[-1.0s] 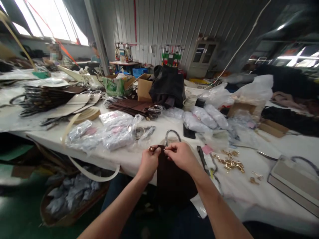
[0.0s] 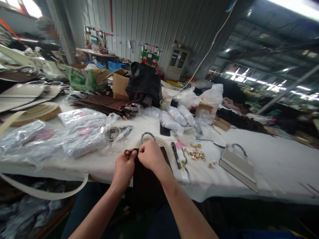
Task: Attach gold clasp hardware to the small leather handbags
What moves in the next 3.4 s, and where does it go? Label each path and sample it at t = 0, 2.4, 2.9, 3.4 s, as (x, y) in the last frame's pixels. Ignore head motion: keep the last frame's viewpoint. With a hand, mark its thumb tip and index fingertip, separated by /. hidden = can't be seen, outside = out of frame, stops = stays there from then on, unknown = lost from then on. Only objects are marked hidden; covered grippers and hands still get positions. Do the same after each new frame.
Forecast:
brown leather handbag with beige lining: (150, 178) (138, 153) (138, 156) (135, 178)
left hand: (138, 151)/(139, 153) (128, 151)/(126, 152) (128, 151)/(130, 151) (129, 152)/(129, 152)

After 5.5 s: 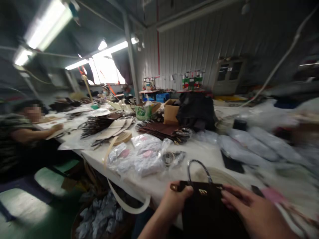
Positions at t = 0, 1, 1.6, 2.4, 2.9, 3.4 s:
brown leather handbag with beige lining: (207, 214) (213, 221) (219, 214) (222, 226) (219, 215) (216, 205)
small gold metal loop: (220, 188) (230, 190) (236, 188) hidden hidden hidden
left hand: (196, 188)/(195, 192) (202, 187)/(202, 190) (207, 185)/(204, 185) (206, 188)/(205, 188) unknown
right hand: (226, 191)/(223, 188) (232, 196)/(227, 193) (239, 194)/(233, 191) (231, 195)/(226, 195) unknown

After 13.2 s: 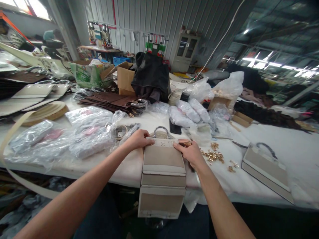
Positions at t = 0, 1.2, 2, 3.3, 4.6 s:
brown leather handbag with beige lining: (163, 173) (160, 172) (160, 167) (160, 172) (160, 172)
left hand: (154, 142)/(150, 142) (153, 144)/(152, 138) (153, 143)/(153, 144) (157, 150)/(155, 145) (152, 149)/(154, 146)
right hand: (174, 144)/(176, 144) (174, 146)/(176, 140) (176, 147)/(186, 137) (175, 146)/(184, 138) (173, 147)/(181, 140)

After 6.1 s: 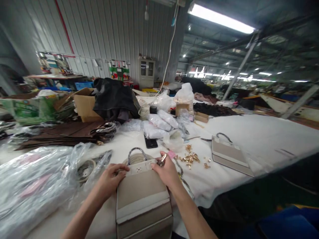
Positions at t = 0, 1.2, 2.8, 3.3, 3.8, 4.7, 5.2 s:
brown leather handbag with beige lining: (143, 199) (145, 187) hidden hidden hidden (144, 200) (145, 201)
small metal backing plate: hidden hidden hidden hidden (97, 154) (138, 169) (139, 170)
right hand: (154, 164)/(161, 152) (153, 163)/(166, 149) (88, 175)/(86, 175) (85, 175)/(81, 177) (97, 159)/(98, 154) (140, 168)/(137, 169) (142, 168)/(137, 171)

